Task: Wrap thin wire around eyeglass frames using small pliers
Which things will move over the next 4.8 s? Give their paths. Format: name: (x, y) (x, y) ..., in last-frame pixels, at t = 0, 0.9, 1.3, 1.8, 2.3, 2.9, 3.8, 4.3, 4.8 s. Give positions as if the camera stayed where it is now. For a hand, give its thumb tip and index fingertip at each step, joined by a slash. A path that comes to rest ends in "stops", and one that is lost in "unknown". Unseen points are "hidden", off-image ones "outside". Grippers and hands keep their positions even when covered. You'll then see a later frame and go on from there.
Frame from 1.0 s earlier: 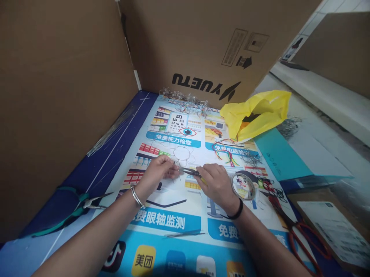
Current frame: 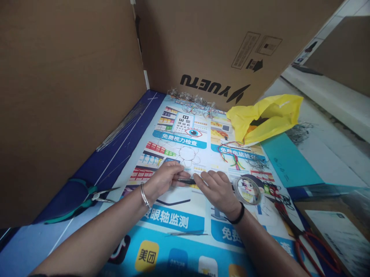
small pliers with yellow and black handles: (193, 182) (194, 181) (196, 184) (200, 176) (210, 167) (211, 166) (206, 169) (199, 176) (198, 177)
short thin silver wire piece: (184, 175) (185, 174) (187, 177) (186, 167) (196, 170) hidden hidden hidden hidden
left hand: (186, 167)/(183, 169) (187, 167)/(184, 171) (190, 174)/(190, 179) (183, 165)/(184, 168) (192, 170)/(191, 171) (178, 170)/(176, 171) (183, 162)/(182, 166) (181, 159)/(179, 163) (183, 163)/(181, 166)
right hand: (201, 182)/(194, 177) (198, 183)/(195, 178) (197, 186)/(197, 186) (201, 179)/(199, 175) (207, 172)/(207, 167) (208, 170)/(208, 167) (207, 173)/(205, 168) (206, 178)/(199, 173) (205, 179)/(198, 174)

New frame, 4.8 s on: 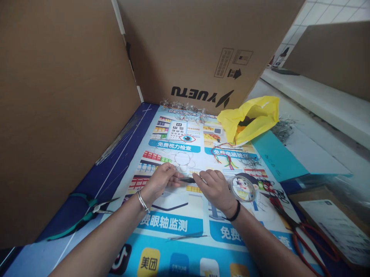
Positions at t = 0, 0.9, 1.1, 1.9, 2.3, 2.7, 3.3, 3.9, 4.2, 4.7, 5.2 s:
small pliers with yellow and black handles: (193, 180) (192, 180) (192, 180) (195, 182) (194, 177) (191, 183) (190, 184) (191, 183) (192, 184) (190, 185) (202, 172)
short thin silver wire piece: (179, 175) (179, 176) (178, 176) (183, 176) (182, 171) (181, 177) (182, 179) (182, 177) (184, 179) (180, 170) (190, 175)
left hand: (178, 167)/(176, 171) (177, 167)/(175, 171) (177, 167)/(175, 170) (180, 171)/(181, 173) (178, 166)/(179, 168) (180, 169)/(181, 171) (183, 172)/(183, 174) (182, 169)/(183, 173) (182, 172)/(185, 175) (177, 168)/(181, 167) (186, 175)/(192, 176)
right hand: (199, 181)/(193, 177) (199, 181)/(193, 177) (198, 181)/(193, 177) (196, 185)/(195, 183) (196, 179)/(196, 174) (197, 183)/(191, 180) (197, 184)/(191, 180) (195, 184)/(191, 180) (194, 186)/(194, 186) (194, 186)/(192, 182) (200, 175)/(199, 172)

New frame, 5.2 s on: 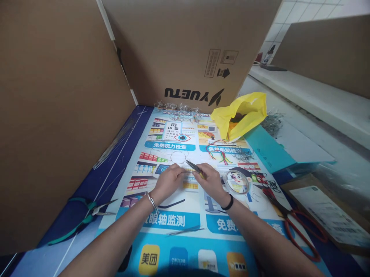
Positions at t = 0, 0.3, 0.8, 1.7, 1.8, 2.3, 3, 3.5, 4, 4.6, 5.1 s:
small pliers with yellow and black handles: (197, 168) (196, 169) (196, 170) (196, 169) (196, 170) (195, 176) (194, 172) (190, 175) stops
short thin silver wire piece: hidden hidden (173, 168) (179, 168) (179, 169) (188, 178) (181, 170) (175, 171) (176, 172) (179, 172) (176, 169)
left hand: (182, 173)/(187, 174) (169, 167)/(171, 169) (166, 171)/(168, 172) (174, 169)/(177, 170) (175, 170)/(176, 172) (188, 180)/(187, 183) (178, 168)/(180, 171) (172, 163)/(172, 165) (174, 165)/(174, 168) (175, 167)/(178, 171) (173, 164)/(174, 168)
right hand: (195, 172)/(194, 169) (194, 172)/(194, 169) (193, 174)/(192, 171) (195, 174)/(194, 170) (195, 173)/(194, 170) (191, 179)/(192, 181) (193, 177)/(191, 173) (196, 176)/(190, 172) (195, 176)/(190, 173) (194, 178)/(192, 177) (193, 176)/(191, 172)

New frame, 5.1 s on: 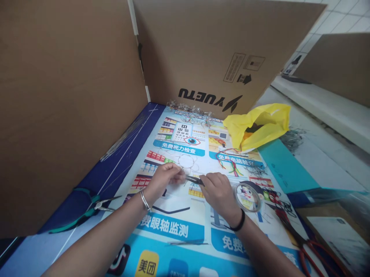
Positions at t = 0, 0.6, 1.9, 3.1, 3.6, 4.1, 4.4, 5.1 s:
small pliers with yellow and black handles: (198, 181) (192, 186) (193, 187) (204, 176) (203, 177) (201, 177) stops
left hand: (183, 168)/(182, 172) (186, 173)/(184, 175) (187, 172)/(186, 177) (183, 172)/(183, 177) (167, 165)/(167, 168) (160, 169)/(158, 170) (158, 168)/(158, 172) (159, 165)/(158, 167)
right hand: (200, 184)/(199, 179) (199, 188)/(193, 183) (197, 188)/(194, 185) (201, 181)/(201, 180) stops

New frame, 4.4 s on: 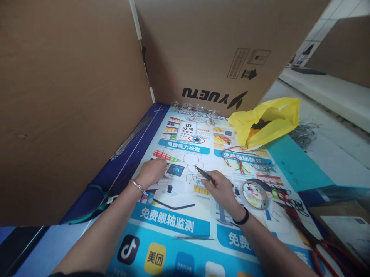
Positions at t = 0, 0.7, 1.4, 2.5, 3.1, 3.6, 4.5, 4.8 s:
small pliers with yellow and black handles: (205, 175) (205, 175) (205, 175) (199, 182) (198, 184) (198, 184) (199, 186) (199, 181)
short thin silver wire piece: hidden hidden (172, 161) (185, 174) (185, 177) (185, 177) (187, 178) (186, 173)
left hand: (164, 166)/(164, 170) (165, 163)/(164, 165) (170, 166)/(169, 167) (184, 166)/(181, 170) (186, 168)/(182, 173) (186, 168)/(182, 173) (186, 172)/(187, 176) (185, 168)/(185, 173)
right hand: (203, 180)/(204, 178) (203, 180)/(204, 179) (203, 180)/(203, 179) (204, 183)/(200, 178) (203, 185)/(199, 180) (203, 184)/(199, 181) (199, 190)/(198, 188) (201, 184)/(200, 179)

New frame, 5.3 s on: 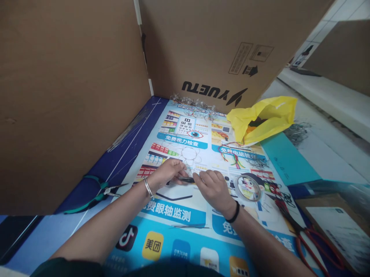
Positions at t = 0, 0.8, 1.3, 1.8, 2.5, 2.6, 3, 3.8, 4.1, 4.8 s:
small pliers with yellow and black handles: (193, 180) (191, 182) (192, 181) (192, 181) (192, 182) (192, 182) (192, 181) (194, 180) (201, 169) (200, 171)
short thin silver wire piece: (186, 173) (186, 174) (186, 174) (186, 174) (186, 175) (186, 175) (188, 173) (178, 157) (187, 166) hidden
left hand: (189, 166)/(186, 170) (188, 167)/(187, 172) (186, 168)/(187, 171) (187, 168)/(187, 172) (187, 168)/(187, 173) (187, 168)/(187, 173) (187, 167)/(188, 172) (176, 155)/(178, 156) (182, 164)/(183, 169) (170, 157)/(174, 157)

